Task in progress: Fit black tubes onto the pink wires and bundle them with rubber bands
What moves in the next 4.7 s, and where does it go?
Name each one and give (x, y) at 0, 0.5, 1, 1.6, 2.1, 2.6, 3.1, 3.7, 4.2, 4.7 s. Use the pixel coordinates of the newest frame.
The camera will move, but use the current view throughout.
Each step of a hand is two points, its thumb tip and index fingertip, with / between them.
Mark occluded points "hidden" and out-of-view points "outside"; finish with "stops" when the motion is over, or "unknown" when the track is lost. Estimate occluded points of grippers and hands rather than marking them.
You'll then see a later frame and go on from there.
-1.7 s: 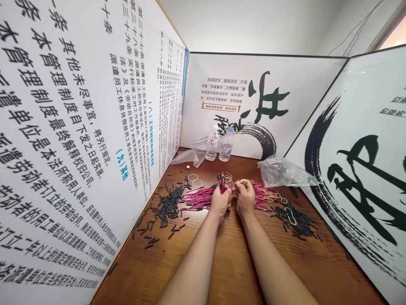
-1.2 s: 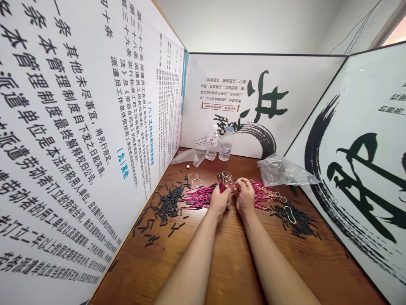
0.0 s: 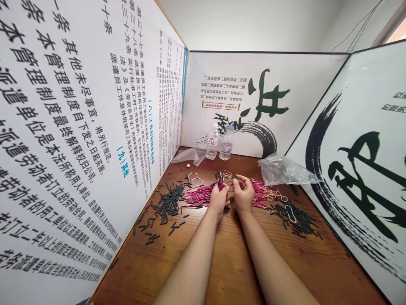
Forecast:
right hand: (234, 179)/(237, 177) (235, 179)/(237, 176) (230, 180)/(229, 183) (243, 177)/(243, 179) (241, 180)/(239, 178) (242, 180)/(238, 177) (238, 179)/(240, 176) (233, 179)/(235, 178) (248, 178)/(246, 176) (279, 211)/(280, 212)

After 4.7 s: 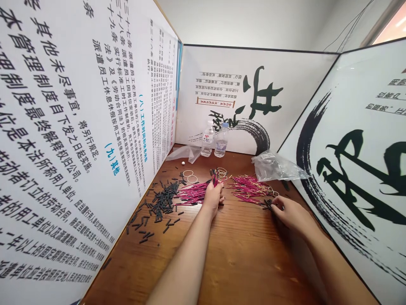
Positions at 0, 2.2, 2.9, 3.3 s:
left hand: (226, 182)/(219, 184) (217, 179)/(217, 176) stops
right hand: (271, 206)/(271, 207) (229, 168)/(228, 165) (224, 167)/(223, 163) (224, 168)/(223, 164)

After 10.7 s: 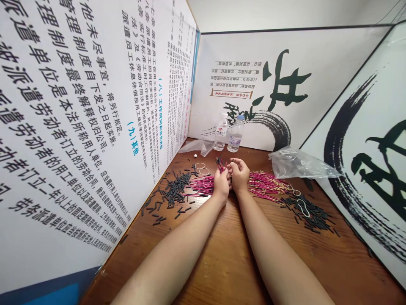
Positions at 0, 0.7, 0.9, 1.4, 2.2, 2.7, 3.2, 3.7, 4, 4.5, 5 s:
bundle of pink wires with black tubes: (222, 170) (228, 167) (233, 170) (228, 167) (229, 171) (230, 170) (231, 170) (230, 170) (230, 170) (228, 170) (226, 169)
left hand: (229, 168)/(227, 170) (232, 166)/(231, 171) (237, 169)/(238, 172) (232, 167)/(233, 166) (231, 171)/(232, 174) (232, 168)/(233, 169) (231, 169)/(234, 168) (231, 169)/(233, 168) (232, 168)/(234, 167) (229, 168)/(230, 169) (228, 167)/(228, 166)
right hand: (231, 163)/(230, 160) (230, 163)/(230, 172) (234, 167)/(230, 173) (231, 170)/(228, 165) (232, 169)/(231, 170) (234, 168)/(232, 170) (235, 168)/(234, 170) (234, 169)/(234, 171) (235, 168)/(234, 170) (234, 168)/(234, 173) (230, 169)/(229, 170)

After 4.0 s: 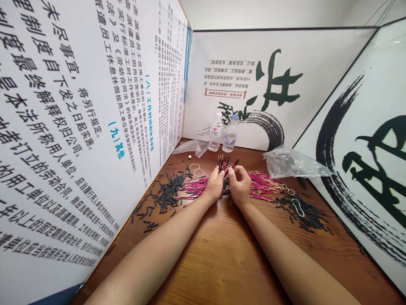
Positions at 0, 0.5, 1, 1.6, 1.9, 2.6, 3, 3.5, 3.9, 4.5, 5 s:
bundle of pink wires with black tubes: (225, 171) (223, 171) (221, 170) (214, 168) (211, 168) (212, 166) (213, 166) (214, 167) (220, 168) (225, 172) (228, 172)
left hand: (227, 169)/(229, 168) (224, 169)/(225, 170) (223, 168)/(223, 167) (217, 164)/(218, 166) (212, 163)/(213, 164) (215, 163)/(216, 166) (218, 163)/(217, 167) (219, 165)/(218, 171) (225, 168)/(222, 171) (221, 173)/(220, 176) (226, 170)/(229, 171)
right hand: (229, 169)/(229, 172) (229, 169)/(229, 174) (225, 171)/(224, 172) (216, 177)/(212, 178) (216, 177)/(215, 184) (216, 178)/(211, 180) (214, 181)/(215, 187) (216, 180)/(217, 187) (226, 173)/(224, 176) (221, 172)/(218, 172) (225, 170)/(221, 171)

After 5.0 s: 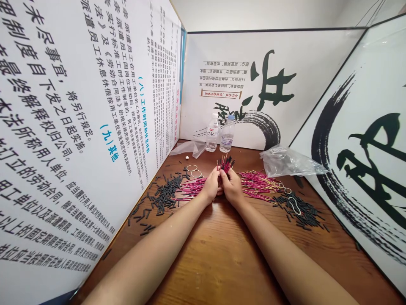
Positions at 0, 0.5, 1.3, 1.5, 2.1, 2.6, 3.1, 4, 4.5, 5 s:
bundle of pink wires with black tubes: (225, 172) (226, 170) (229, 170) (228, 170) (226, 170) (223, 170) (225, 171) (221, 173) (230, 170) (238, 168)
left hand: (223, 170)/(225, 171) (222, 169)/(227, 168) (220, 169)/(221, 172) (220, 168)/(217, 175) (217, 166)/(221, 166) (222, 167)/(227, 165) (223, 167)/(228, 169) (214, 165)/(212, 165) (247, 195)/(253, 199) (216, 195)/(220, 194)

